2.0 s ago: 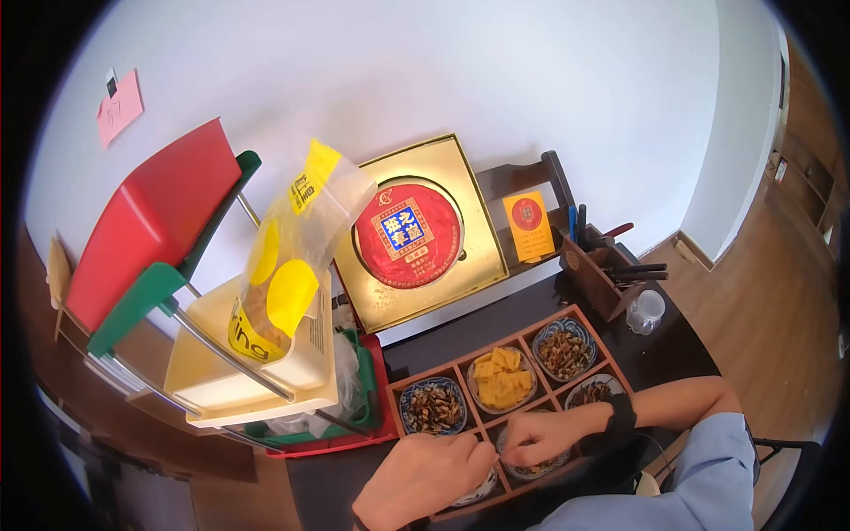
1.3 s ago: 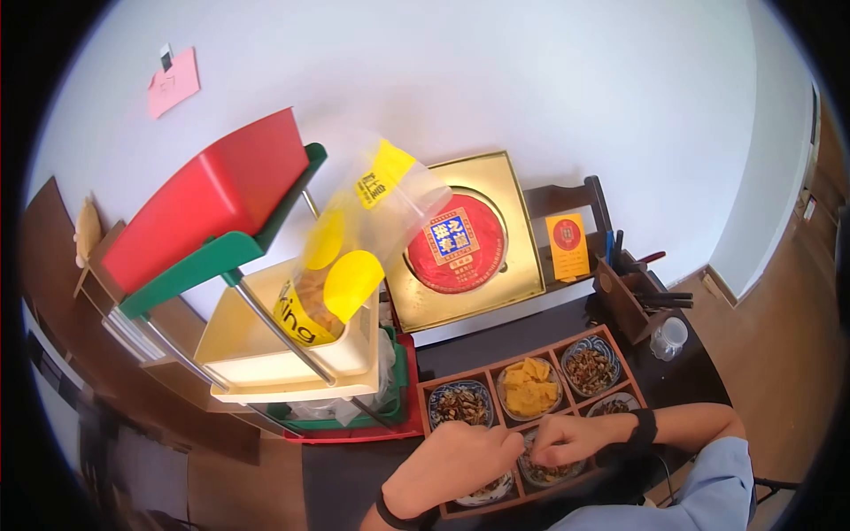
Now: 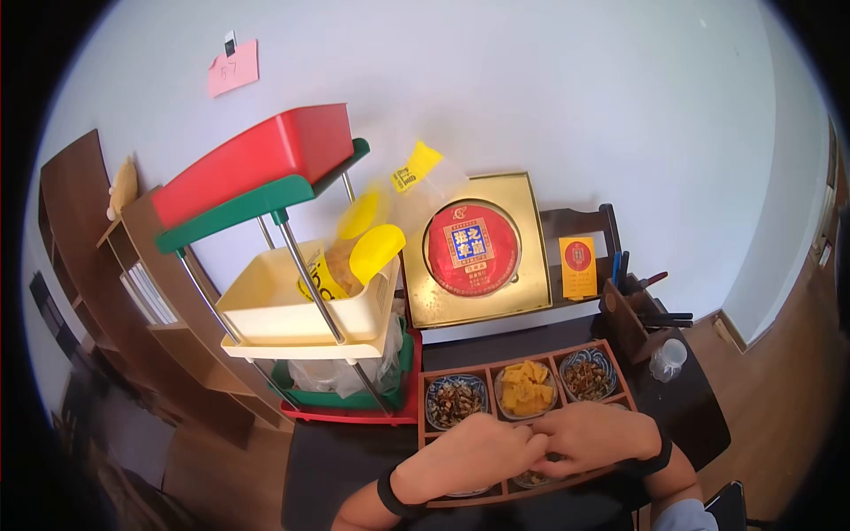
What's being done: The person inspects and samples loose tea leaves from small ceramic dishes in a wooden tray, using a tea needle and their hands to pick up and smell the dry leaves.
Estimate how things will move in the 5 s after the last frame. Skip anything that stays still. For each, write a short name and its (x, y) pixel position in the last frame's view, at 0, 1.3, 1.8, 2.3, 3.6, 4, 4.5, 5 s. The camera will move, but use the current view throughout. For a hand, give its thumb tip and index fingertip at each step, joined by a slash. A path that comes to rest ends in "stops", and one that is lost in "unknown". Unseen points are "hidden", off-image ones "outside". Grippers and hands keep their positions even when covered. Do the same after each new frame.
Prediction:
left hand: (525, 453)/(523, 446) (520, 448)/(520, 438) (521, 445)/(521, 439) (518, 442)/(519, 434) (508, 429)/(511, 423) (505, 427)/(508, 421) stops
right hand: (533, 468)/(532, 449) (579, 451)/(581, 437) (566, 465)/(564, 453) (578, 455)/(578, 443) (572, 444)/(568, 434) stops

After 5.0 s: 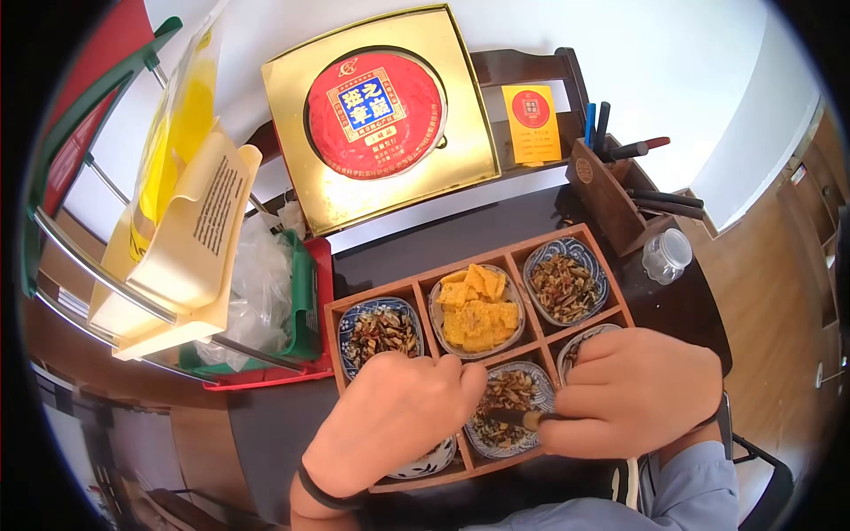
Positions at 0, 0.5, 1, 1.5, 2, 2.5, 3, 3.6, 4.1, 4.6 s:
dark-handled tea tool with a brass collar: (530, 419) (520, 410) (539, 404) (531, 404) (532, 408) (541, 399) (553, 398) (532, 396) (549, 406) (533, 410)
left hand: (443, 392)/(444, 391) (460, 393)/(445, 392) (454, 393)/(442, 391) (458, 393)/(444, 391) (458, 397)/(443, 393) (458, 397)/(445, 392) (446, 396)/(450, 391) (446, 409)/(462, 385) (446, 410)/(457, 394) (446, 410)/(454, 395)
right hand: (561, 431)/(562, 426) (554, 424)/(559, 415) (564, 424)/(568, 411) (557, 422)/(564, 408) (557, 427)/(559, 420) (572, 422)/(585, 410) (586, 422)/(588, 412) (547, 447)/(557, 436) (570, 436)/(585, 432) (552, 441)/(565, 438)

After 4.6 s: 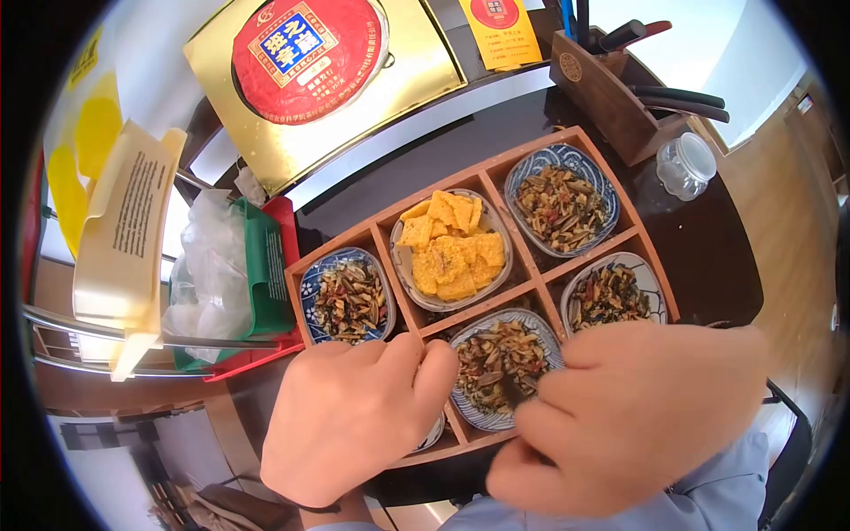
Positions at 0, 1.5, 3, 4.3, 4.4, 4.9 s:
dark-handled tea tool with a brass collar: (517, 397) (505, 387) (522, 392) (531, 386) (518, 389) (524, 385)
right hand: (545, 438)/(560, 441) (551, 417)/(551, 412) (558, 415)/(562, 414) (569, 415)/(576, 408) (554, 417)/(564, 408) (563, 418)/(570, 413)

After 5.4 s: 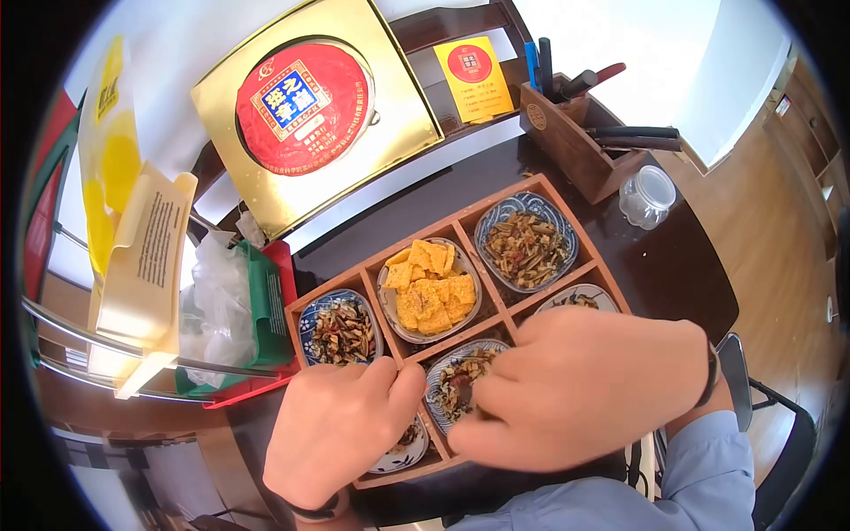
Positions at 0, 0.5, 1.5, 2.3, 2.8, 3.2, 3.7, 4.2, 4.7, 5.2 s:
left hand: (402, 393)/(394, 390) (402, 395)/(391, 394) (389, 402)/(394, 385) (391, 404)/(394, 388) (396, 400)/(392, 388) (403, 397)/(397, 387) (388, 404)/(386, 398) (399, 399)/(393, 389) (389, 406)/(384, 397) (388, 406)/(383, 398)
right hand: (507, 422)/(511, 414) (515, 420)/(517, 413) (506, 416)/(509, 412) (505, 419)/(506, 412) (504, 422)/(505, 415) (508, 420)/(506, 415) (511, 422)/(510, 418) (510, 432)/(515, 432) (510, 428)/(514, 425) (503, 430)/(493, 419)

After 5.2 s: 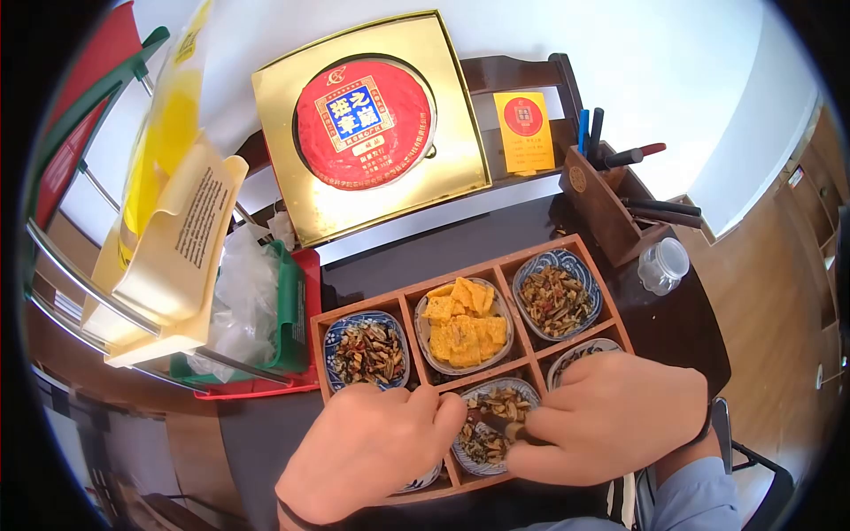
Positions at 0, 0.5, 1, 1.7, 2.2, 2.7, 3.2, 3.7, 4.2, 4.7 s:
dark-handled tea tool with a brass collar: (513, 431) (508, 444) (507, 439) (521, 437) (521, 455) (539, 455) (526, 426) (514, 428) hidden hidden
left hand: (423, 428)/(424, 419) (424, 428)/(424, 423) (421, 422)/(422, 416) (421, 425)/(423, 415) (428, 430)/(427, 421) (438, 445)/(436, 435) (419, 414)/(411, 411) (433, 429)/(432, 422) (527, 471)/(585, 459) (542, 456)/(573, 475)
right hand: (539, 454)/(534, 443) (537, 459)/(542, 457) (544, 463)/(543, 457) (561, 459)/(557, 454) (556, 471)/(564, 462) (572, 468)/(578, 458) (562, 439)/(564, 433) (542, 448)/(534, 438) (520, 447)/(515, 425) (486, 434)/(504, 428)

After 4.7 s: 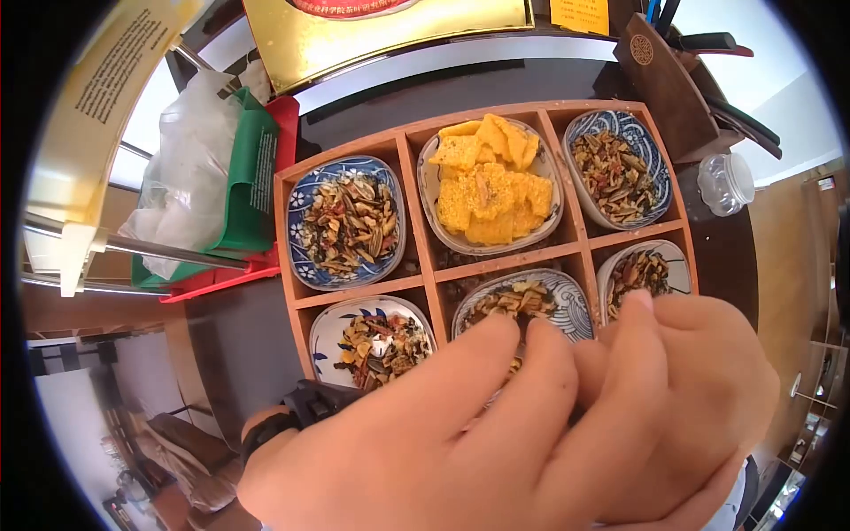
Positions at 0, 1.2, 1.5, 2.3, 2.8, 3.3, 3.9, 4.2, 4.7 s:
left hand: (608, 420)/(652, 463) (525, 417)/(606, 419) (502, 413)/(631, 387) (515, 464)/(636, 467) (484, 431)/(637, 430) (504, 444)/(672, 461) (516, 418)/(670, 458) (534, 424)/(703, 425) (532, 413)/(635, 425)
right hand: (522, 367)/(552, 360) (567, 426)/(579, 405) (559, 425)/(584, 402) (585, 487)/(607, 461) (549, 458)/(568, 435) (568, 481)/(587, 458) (557, 484)/(586, 461) (562, 477)/(589, 453) (568, 472)/(573, 451)

